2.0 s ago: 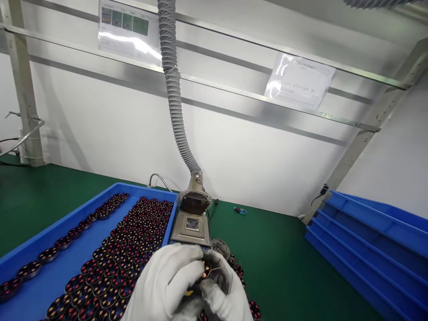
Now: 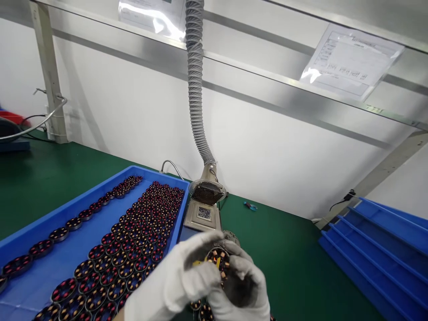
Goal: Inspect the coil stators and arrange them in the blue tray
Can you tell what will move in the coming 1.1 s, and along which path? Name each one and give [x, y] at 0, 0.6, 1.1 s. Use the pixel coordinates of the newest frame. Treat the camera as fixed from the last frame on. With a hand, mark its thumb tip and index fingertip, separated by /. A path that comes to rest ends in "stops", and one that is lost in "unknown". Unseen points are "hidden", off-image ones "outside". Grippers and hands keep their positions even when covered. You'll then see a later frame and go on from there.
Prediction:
round coil stator with copper windings: [217, 264] [216, 269] [210, 270]
left hand: [225, 267]/[224, 233] [211, 252]/[211, 245] [210, 245]/[208, 237]
right hand: [210, 277]/[231, 263] [207, 268]/[225, 273] [205, 275]/[220, 274]

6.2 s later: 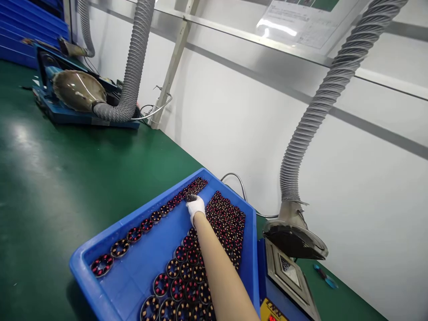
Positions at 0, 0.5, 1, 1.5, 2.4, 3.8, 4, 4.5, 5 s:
right hand: [184, 195]/[186, 194] outside unknown

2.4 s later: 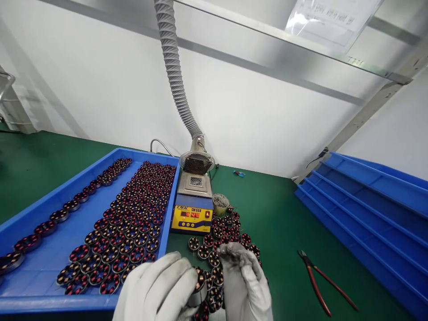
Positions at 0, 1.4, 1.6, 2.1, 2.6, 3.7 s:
round coil stator with steel rim: [197, 285] [195, 275] [193, 279] [191, 269] [190, 272] [193, 284]
left hand: [188, 299]/[191, 273] [180, 271]/[184, 250] [194, 291]/[199, 266] [187, 279]/[193, 271] [184, 268]/[192, 274] [191, 313]/[194, 282]
right hand: [241, 268]/[237, 260] [203, 273]/[189, 258] [201, 266]/[186, 259] [190, 271]/[183, 254] [187, 272]/[188, 257] [205, 270]/[193, 262]

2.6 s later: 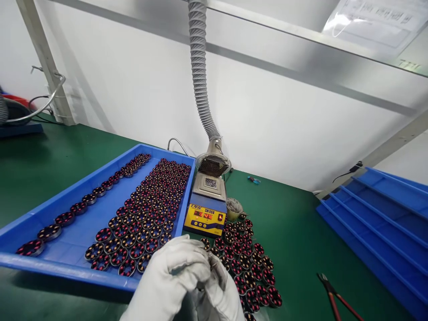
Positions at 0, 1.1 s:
round coil stator with steel rim: [206, 270] [208, 282]
left hand: [201, 265]/[210, 272] [211, 309]/[211, 281]
right hand: [203, 270]/[203, 255] [219, 271]/[205, 261]

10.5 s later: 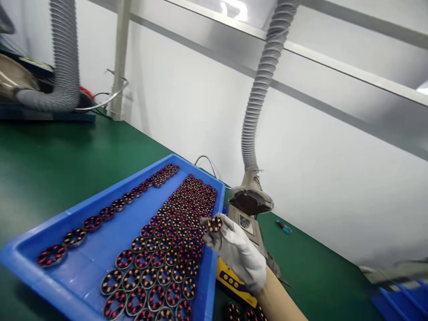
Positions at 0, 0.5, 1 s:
round coil stator with steel rim: [214, 226] [154, 189] [160, 196]
right hand: [219, 229]/[214, 216] [148, 187]/[150, 186] [198, 237]/[191, 228]

